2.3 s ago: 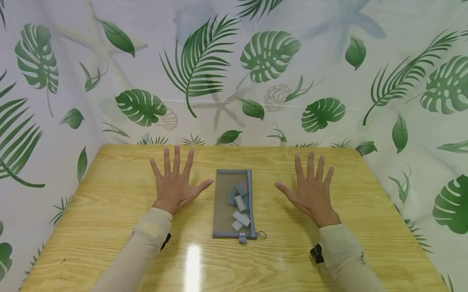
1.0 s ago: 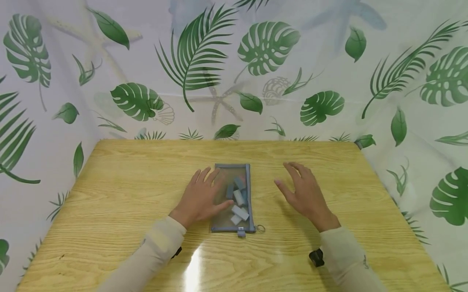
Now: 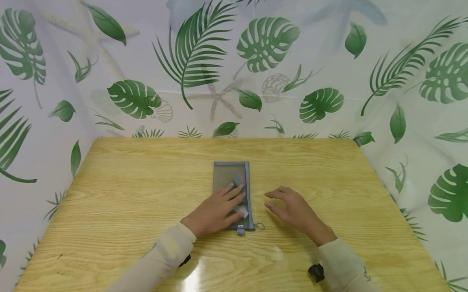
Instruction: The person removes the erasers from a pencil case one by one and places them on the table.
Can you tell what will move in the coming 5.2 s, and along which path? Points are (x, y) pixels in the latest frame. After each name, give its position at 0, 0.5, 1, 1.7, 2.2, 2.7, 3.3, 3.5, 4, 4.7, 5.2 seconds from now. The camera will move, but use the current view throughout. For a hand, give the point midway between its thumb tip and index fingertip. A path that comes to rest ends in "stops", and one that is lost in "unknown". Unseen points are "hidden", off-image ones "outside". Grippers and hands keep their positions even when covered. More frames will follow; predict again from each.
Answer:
right hand: (270, 196) (264, 207) (263, 217) (263, 221) (264, 219) (264, 217) (264, 217) (264, 216) (264, 215) (263, 212) (263, 209)

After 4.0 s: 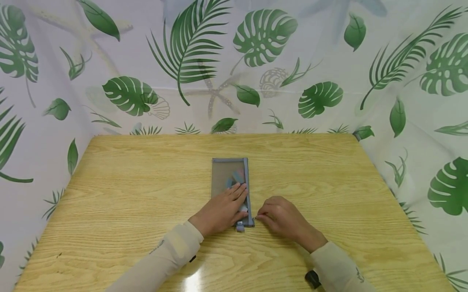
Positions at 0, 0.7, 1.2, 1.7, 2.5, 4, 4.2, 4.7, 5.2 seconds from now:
right hand: (263, 211) (262, 208) (262, 205) (261, 203) (261, 199) (260, 194) (260, 193) (260, 190) (260, 187)

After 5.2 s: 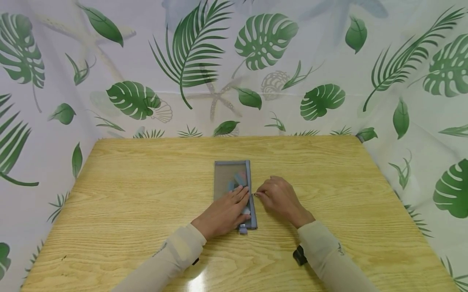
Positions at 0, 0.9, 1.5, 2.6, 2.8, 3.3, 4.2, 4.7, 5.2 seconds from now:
left hand: (256, 200) (255, 199) (256, 190) unknown
right hand: (262, 189) (262, 188) (264, 190) (261, 186) (261, 185) (262, 183) (262, 179) (262, 177) (262, 175)

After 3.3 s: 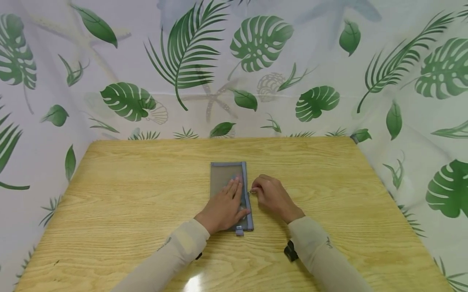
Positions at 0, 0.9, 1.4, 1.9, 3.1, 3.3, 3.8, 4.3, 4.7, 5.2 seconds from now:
right hand: (258, 184) (258, 180) (258, 178) (258, 176) (259, 172) stops

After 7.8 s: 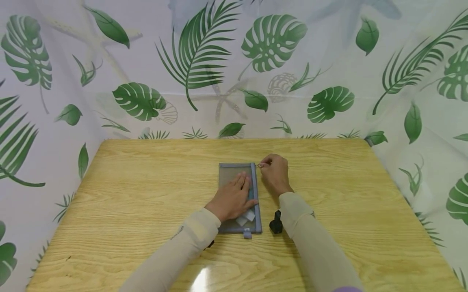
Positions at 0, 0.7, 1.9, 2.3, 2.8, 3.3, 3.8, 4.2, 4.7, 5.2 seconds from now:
right hand: (266, 163) (266, 161) (266, 159) (265, 161) (267, 165) (264, 184) (265, 187) stops

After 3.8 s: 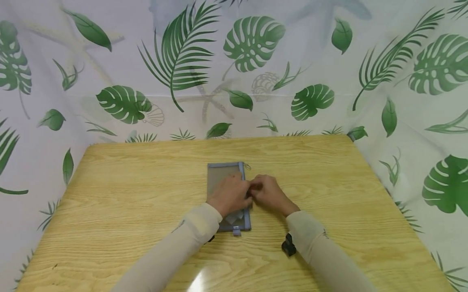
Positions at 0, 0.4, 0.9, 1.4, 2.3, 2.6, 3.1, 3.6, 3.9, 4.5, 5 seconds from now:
left hand: (254, 191) (253, 191) (251, 185) (242, 185) (228, 183) (225, 185) stops

